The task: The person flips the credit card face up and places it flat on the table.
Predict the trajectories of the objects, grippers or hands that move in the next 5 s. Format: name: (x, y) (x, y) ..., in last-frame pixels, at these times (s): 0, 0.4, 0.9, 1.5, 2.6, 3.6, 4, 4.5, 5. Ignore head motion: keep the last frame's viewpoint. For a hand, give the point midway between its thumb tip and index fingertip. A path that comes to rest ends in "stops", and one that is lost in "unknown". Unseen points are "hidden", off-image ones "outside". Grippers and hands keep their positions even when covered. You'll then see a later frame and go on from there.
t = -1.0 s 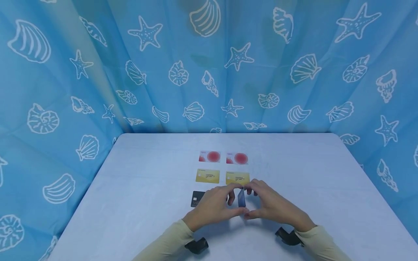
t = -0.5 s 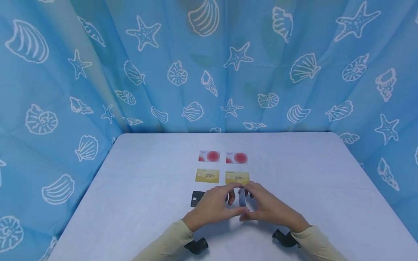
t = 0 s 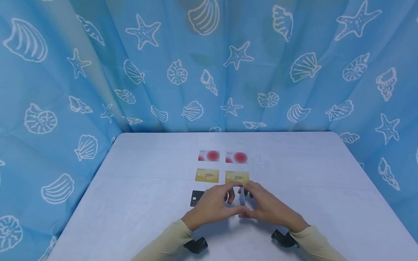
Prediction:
left hand: (247, 194) (244, 191) (242, 188) (236, 188) (235, 190) (232, 195) (231, 198) stops
right hand: (240, 200) (243, 198) (245, 197) (248, 195) (252, 193) (251, 197) (250, 199) (249, 201) (248, 202)

